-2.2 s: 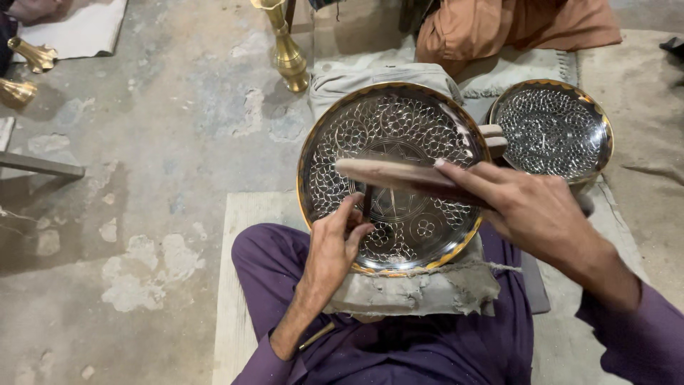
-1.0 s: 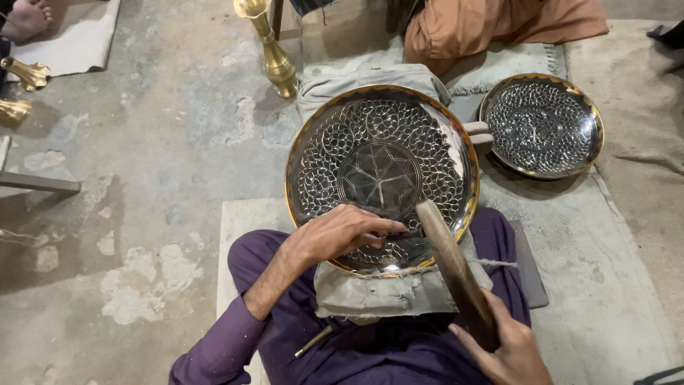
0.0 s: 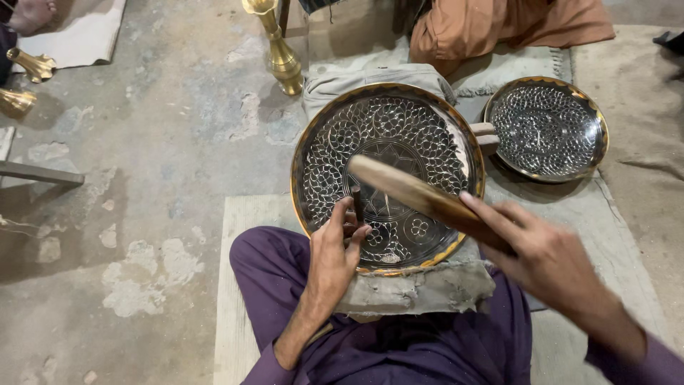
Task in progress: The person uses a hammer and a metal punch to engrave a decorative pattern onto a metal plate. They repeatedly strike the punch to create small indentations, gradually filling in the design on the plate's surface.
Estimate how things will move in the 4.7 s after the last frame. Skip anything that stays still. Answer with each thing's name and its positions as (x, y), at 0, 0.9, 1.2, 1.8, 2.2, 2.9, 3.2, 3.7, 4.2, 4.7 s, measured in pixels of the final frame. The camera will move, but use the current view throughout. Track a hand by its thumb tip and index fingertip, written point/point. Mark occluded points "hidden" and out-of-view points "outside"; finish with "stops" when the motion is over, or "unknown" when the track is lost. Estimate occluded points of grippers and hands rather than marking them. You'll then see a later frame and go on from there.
long wooden mallet stick: (449, 212) (451, 182) (487, 202) (485, 301) (483, 235) (429, 160) (430, 156) (424, 156) (467, 233) (480, 294)
dark metal punch: (358, 207) (371, 208) (390, 221) (380, 222) (356, 206) (353, 210) (351, 210) (351, 217) (393, 222) (396, 236)
left hand: (367, 228)/(355, 198) (370, 231)/(368, 201) (380, 239)/(392, 207) (363, 239)/(391, 210) (363, 228)/(352, 196) (358, 231)/(349, 200) (357, 229)/(345, 199) (361, 233)/(347, 206) (385, 243)/(402, 212) (388, 250)/(412, 226)
right hand: (476, 249)/(468, 193) (482, 209)/(456, 157) (491, 261)/(488, 199) (494, 346)/(505, 295) (496, 278)/(499, 222) (463, 186)/(434, 140) (457, 184)/(424, 133) (455, 185)/(423, 131) (477, 292)/(481, 247) (475, 337)/(498, 298)

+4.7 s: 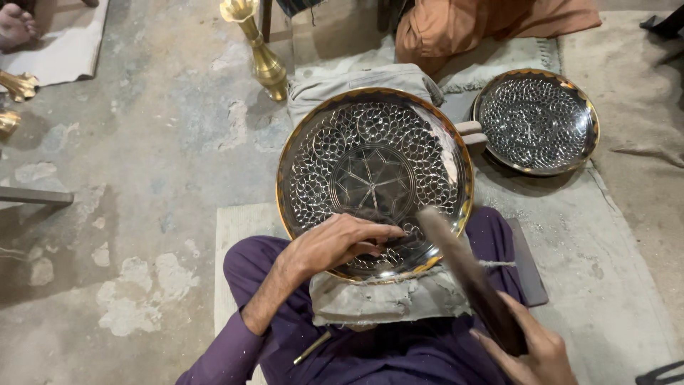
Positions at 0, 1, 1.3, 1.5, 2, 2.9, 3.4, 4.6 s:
long wooden mallet stick: (479, 291) (473, 230) (423, 190) (444, 181) (448, 185) (473, 255) (507, 261) (406, 172)
dark metal punch: (390, 240) (349, 219) (343, 220) (342, 222) (358, 220) (385, 227) (345, 213) (334, 232)
left hand: (383, 254)/(406, 228) (361, 236)/(343, 206) (359, 234)/(335, 205) (357, 238)/(335, 210) (362, 239)/(352, 207) (380, 251)/(391, 217) (356, 239)/(338, 200) (356, 240)/(333, 222)
right hand: (476, 335)/(497, 295) (487, 279)/(492, 221) (463, 226)/(438, 169) (463, 189)/(421, 163) (464, 198)/(421, 157) (498, 292)/(502, 236) (511, 309)/(518, 256) (427, 177)/(387, 152)

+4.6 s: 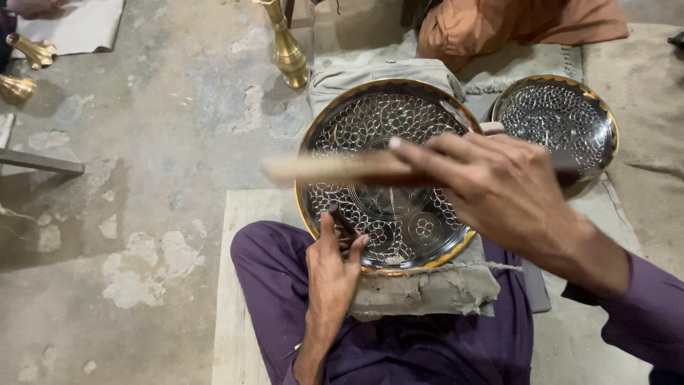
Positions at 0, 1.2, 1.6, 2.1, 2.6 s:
long wooden mallet stick: (422, 168) (489, 278) (500, 296) (481, 280) (499, 210)
dark metal punch: (343, 224) (404, 235) (401, 245) (401, 232) (371, 212)
left hand: (364, 233)/(343, 213) (398, 251)/(423, 228) (397, 258)/(426, 239) (387, 249)/(414, 221) (379, 234)/(369, 198)
right hand: (443, 175)/(405, 147) (487, 327)/(511, 293) (479, 337)/(508, 307) (498, 342)/(512, 298) (505, 275)/(526, 222)

